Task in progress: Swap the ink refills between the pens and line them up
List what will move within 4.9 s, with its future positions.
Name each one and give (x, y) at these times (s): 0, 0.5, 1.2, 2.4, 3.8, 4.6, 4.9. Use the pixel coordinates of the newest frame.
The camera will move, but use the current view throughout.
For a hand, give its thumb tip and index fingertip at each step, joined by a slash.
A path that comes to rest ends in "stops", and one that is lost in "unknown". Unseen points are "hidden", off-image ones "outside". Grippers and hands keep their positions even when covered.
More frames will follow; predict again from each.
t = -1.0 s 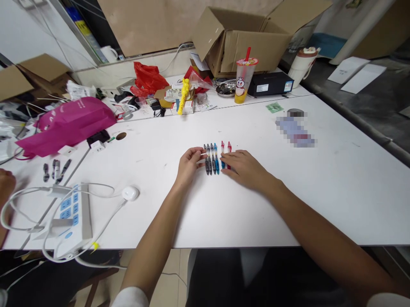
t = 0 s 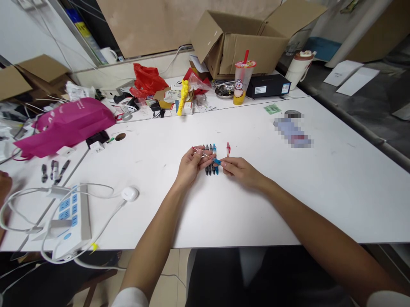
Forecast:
left hand: (203, 148)/(204, 149) (202, 147)/(203, 148) (201, 146)/(200, 151) (191, 144)/(192, 150) (189, 148)/(191, 151) (196, 146)/(195, 152) (205, 148)/(203, 152)
right hand: (221, 164)/(221, 172) (220, 161)/(220, 161) (222, 161)/(219, 156) (224, 157)/(224, 159) (226, 155)/(227, 157) (225, 157)/(224, 157) (223, 160)/(221, 159)

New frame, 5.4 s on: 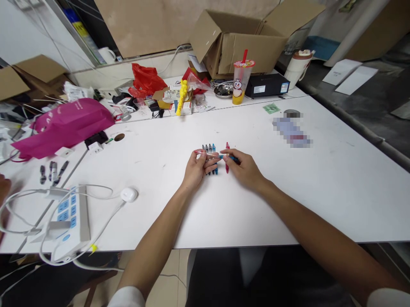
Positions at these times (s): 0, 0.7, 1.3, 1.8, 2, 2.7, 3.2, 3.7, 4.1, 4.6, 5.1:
pen with blue grip and pink top: (215, 156) (210, 155) (206, 156) (203, 161) (202, 164) (222, 154) (220, 158) stops
left hand: (207, 149)/(205, 153) (202, 147)/(201, 152) (201, 148)/(199, 152) (197, 147)/(192, 145) (199, 147)/(194, 144) (199, 149)/(198, 147) (198, 150)/(201, 151) stops
right hand: (223, 159)/(221, 158) (221, 160)/(221, 162) (219, 162)/(219, 170) (221, 162)/(215, 159) (218, 168)/(212, 161) (220, 166)/(214, 159) (220, 173)/(217, 169) (220, 174)/(216, 170) (220, 174)/(215, 168) (220, 174)/(215, 167) (221, 170)/(217, 160)

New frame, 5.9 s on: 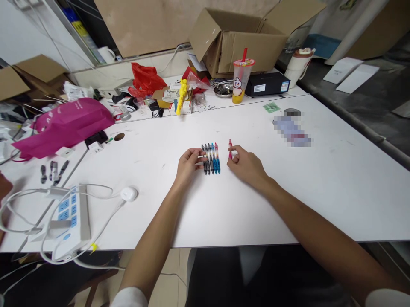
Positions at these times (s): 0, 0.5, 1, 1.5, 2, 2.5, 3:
pink pen: (231, 152) (211, 152) (212, 159) (210, 158) (210, 157) (209, 156) (193, 151)
left hand: (199, 150)/(201, 152) (199, 145)/(204, 147) (207, 150)/(206, 153) (206, 148)/(205, 154) (204, 147)/(204, 154) (193, 146)/(198, 153) (182, 143)/(185, 150)
right hand: (232, 161)/(228, 154) (222, 158)/(223, 154) (215, 166)/(215, 170) (219, 160)/(219, 156) (219, 161)/(218, 155) (220, 159)/(219, 157) (230, 149)/(230, 151)

